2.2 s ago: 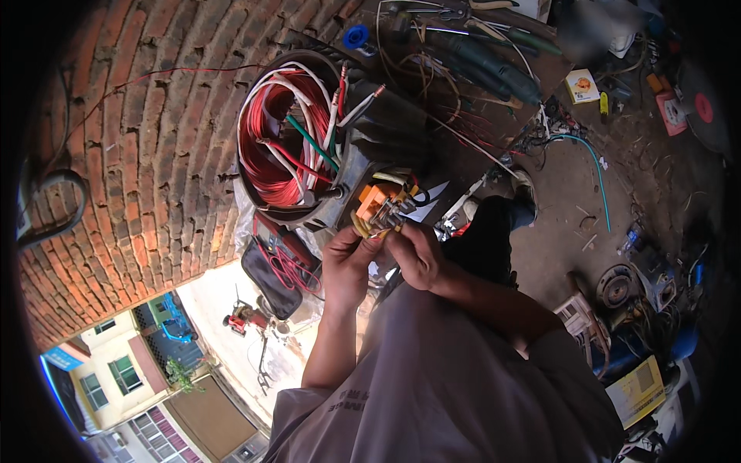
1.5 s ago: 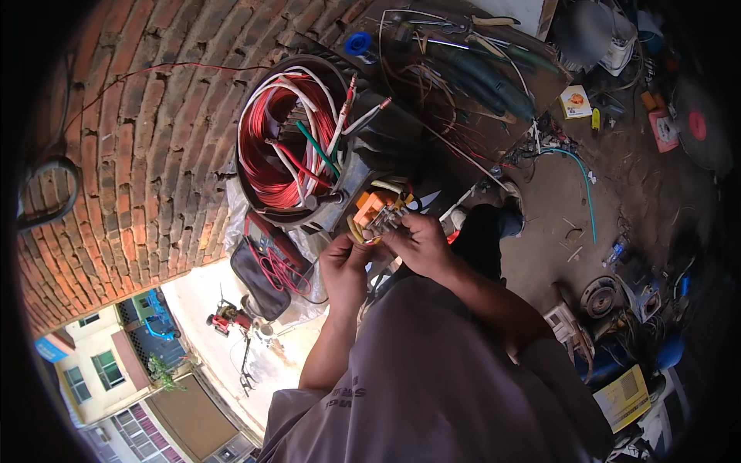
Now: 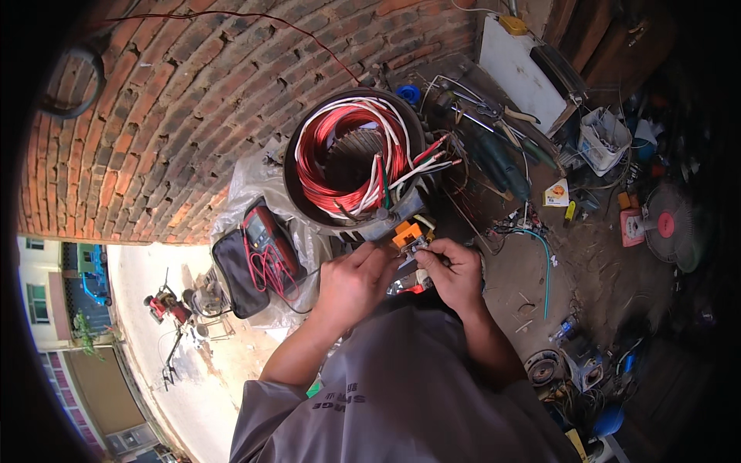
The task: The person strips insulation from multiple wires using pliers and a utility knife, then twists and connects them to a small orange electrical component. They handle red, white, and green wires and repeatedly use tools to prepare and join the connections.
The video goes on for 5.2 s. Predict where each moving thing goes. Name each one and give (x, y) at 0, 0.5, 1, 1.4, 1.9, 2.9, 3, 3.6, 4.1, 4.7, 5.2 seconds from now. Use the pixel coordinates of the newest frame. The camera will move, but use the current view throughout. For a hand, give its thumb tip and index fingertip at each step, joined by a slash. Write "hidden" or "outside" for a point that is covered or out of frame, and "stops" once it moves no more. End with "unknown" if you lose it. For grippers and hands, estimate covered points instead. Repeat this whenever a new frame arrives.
long twisted red copper wire: (255, 15) (255, 15) (255, 15) (255, 15) (255, 15) (255, 15) (255, 15) (255, 15) outside outside outside
long white insulation sleeving: (469, 90) (469, 90) (469, 90) (469, 90) (469, 90) (469, 90) (469, 90) (469, 90) (469, 90) (469, 90) (428, 92)
red sleeved lead wire: (345, 211) (340, 214) (335, 217) (353, 214) (346, 203) (325, 216) (327, 212) (330, 215) (330, 215) hidden hidden
bunch of red, white and green leads: (424, 163) (424, 163) (427, 166) (410, 180) (410, 180) (421, 176) (421, 175) (427, 164) stops
left hand: (394, 265)/(388, 255) (356, 214)/(340, 196) (335, 199)/(336, 200) (315, 207)/(333, 203) (366, 226)/(349, 204) (343, 214)/(334, 212) (345, 212)/(336, 210) (346, 238)/(320, 220) (336, 268)/(321, 258) (368, 269)/(364, 265) (438, 297)/(432, 293)
right hand: (416, 253)/(420, 253) (454, 239)/(456, 235) (444, 174)/(441, 146) (422, 186)/(415, 166) (428, 182)/(424, 167) (449, 182)/(436, 162) (450, 181)/(438, 157) (410, 115)/(400, 87) (377, 99)/(374, 96) (498, 104)/(500, 101) (450, 97)/(442, 89)

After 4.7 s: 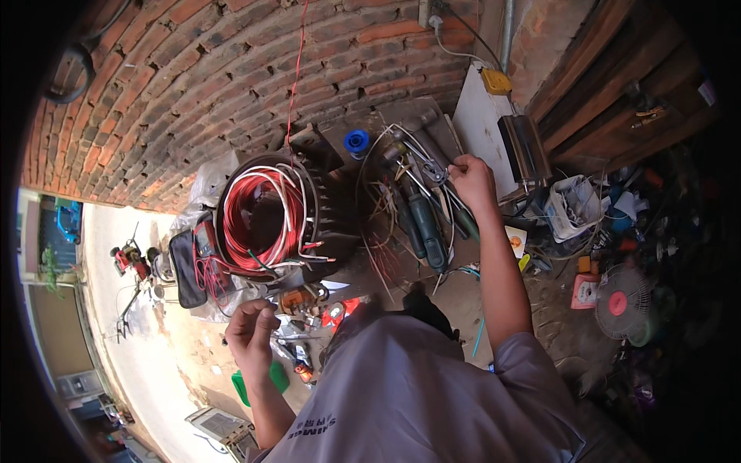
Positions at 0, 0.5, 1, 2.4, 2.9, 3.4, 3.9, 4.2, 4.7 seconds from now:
long twisted red copper wire: (298, 64) (298, 64) (298, 64) (298, 64) (298, 64) (292, 73) (332, 67) (341, 70) (303, 65)
long white insulation sleeving: (405, 132) (382, 137) (362, 137) (423, 94) (332, 162) (242, 168) (243, 161) (257, 102) (313, 94)
left hand: (266, 309)/(265, 304) (321, 343)/(319, 337) (351, 354)/(346, 343) (344, 134)/(335, 109) (307, 189)/(309, 175) (297, 182)/(304, 173) (296, 186)/(301, 174) (296, 191)/(304, 174) (292, 218)/(310, 174)
right hand: (450, 164)/(455, 160) (406, 143)/(403, 133) (394, 100)/(397, 96) (444, 91)/(468, 34) (387, 171)/(360, 141) (338, 197)/(317, 172) (317, 192)/(303, 174) (306, 188)/(297, 172) (319, 188)/(315, 177)

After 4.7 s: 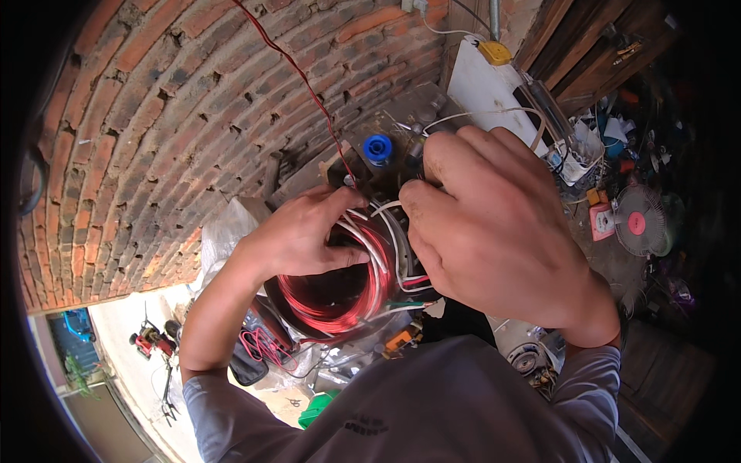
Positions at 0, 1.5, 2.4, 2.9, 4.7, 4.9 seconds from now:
long twisted red copper wire: (303, 79) (324, 125) (581, 195) (579, 162) (160, 142) (160, 142)
long white insulation sleeving: (486, 112) (410, 266) (430, 281) (427, 262) (461, 209) (456, 202)
left hand: (361, 258)/(361, 201) (386, 251)/(370, 218) (387, 285)/(385, 207) (388, 279)/(392, 201) (463, 269)/(468, 271) (460, 259)/(463, 265)
right hand: (433, 221)/(431, 211) (432, 321)/(422, 293) (423, 322)/(411, 315) (399, 306)/(397, 301) (468, 176)/(466, 159) (469, 169)/(468, 159)

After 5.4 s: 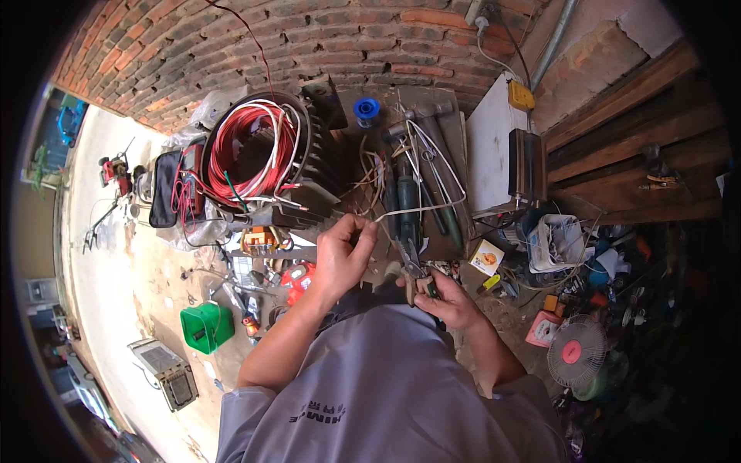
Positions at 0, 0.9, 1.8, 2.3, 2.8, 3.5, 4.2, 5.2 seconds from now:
long twisted red copper wire: (249, 29) (249, 29) (249, 29) (249, 29) outside (515, 125) (499, 124) (418, 98)
long white insulation sleeving: (428, 208) (452, 215) (457, 154) stops
short white sleeving piece: hidden hidden (366, 259) (384, 235) (684, 227) hidden (721, 287) (579, 151)
snips with beige and green handles: (416, 275) (396, 262) (423, 169) (442, 198) stops
left hand: (372, 226)/(368, 231) (381, 250)/(372, 256) (364, 263)/(361, 252) (357, 186)/(350, 166) outside (602, 196)/(626, 173) (586, 193)/(618, 153) (413, 101)/(404, 109)
right hand: (416, 297)/(407, 282) (398, 282)/(397, 251) (417, 196)/(433, 175) (404, 281)/(394, 276) (582, 251)/(570, 226) (697, 280)/(711, 251) (649, 235)/(653, 213) (447, 105)/(444, 95)

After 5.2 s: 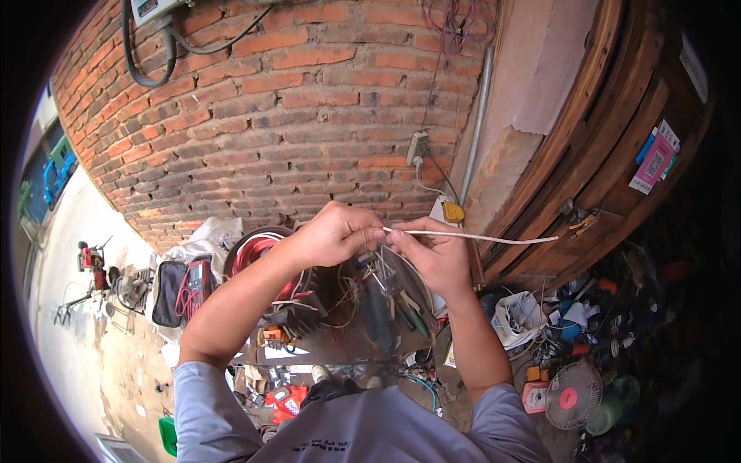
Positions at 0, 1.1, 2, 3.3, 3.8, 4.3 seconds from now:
long twisted red copper wire: (377, 230) (359, 250) (518, 194) (358, 155) (154, 218) (160, 325)
short white sleeving piece: (472, 236) (435, 250) (376, 198) (311, 243) (283, 239) (266, 274)
left hand: (379, 233)/(374, 239) (340, 248)/(339, 250) (321, 250)/(323, 237) (304, 259)/(304, 254) (276, 222)/(274, 229) (238, 276)/(242, 271)
right hand: (397, 233)/(395, 228) (353, 242)/(352, 244) (395, 175)/(392, 176) (350, 78)/(342, 112) (268, 125)/(277, 108) (286, 273)/(288, 266)

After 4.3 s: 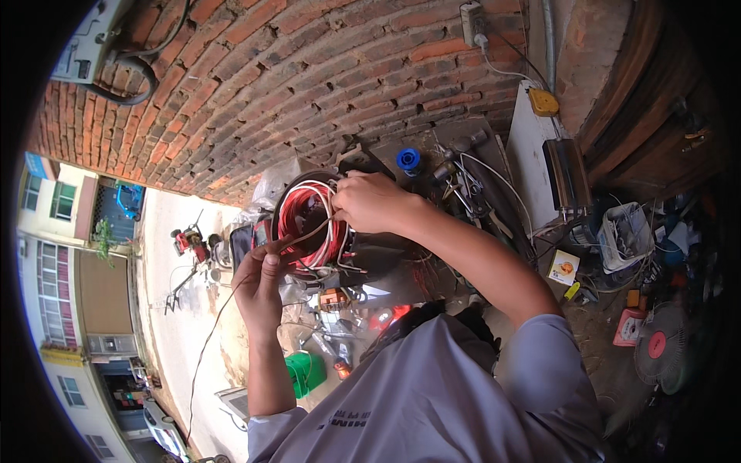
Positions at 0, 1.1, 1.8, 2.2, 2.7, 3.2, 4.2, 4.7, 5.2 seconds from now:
long twisted red copper wire: (220, 313) (230, 339) (291, 367) (300, 369) (312, 371) (315, 352) hidden hidden hidden
long white insulation sleeving: (504, 183) (472, 170) (438, 212) (438, 212) hidden hidden hidden hidden hidden
short white sleeving piece: (310, 233) (310, 273) (300, 290) (299, 287) (306, 292) (303, 292) (312, 265) stops
snips with beige and green handles: (486, 220) (486, 220) (495, 212) (410, 312) (368, 340) (354, 337) (371, 367) (487, 243) (483, 234)
red copper wire offcut: hidden hidden hidden hidden hidden hidden (282, 398) (422, 273) (417, 258)
left hand: (269, 253)/(278, 242) (277, 292)/(281, 287) (300, 344)/(304, 341) (306, 345)/(310, 351) (320, 349)/(324, 354) (317, 350)/(320, 356) (308, 365)/(308, 370) (437, 291)/(435, 288) (444, 284)/(432, 265)
right hand: (340, 220)/(342, 210) (490, 177)/(491, 169) (497, 223)/(501, 228) (427, 342)/(410, 333) (373, 362)/(350, 329) (359, 358)/(339, 332) (395, 375)/(363, 348) (481, 252)/(494, 225) (477, 246)/(492, 224)

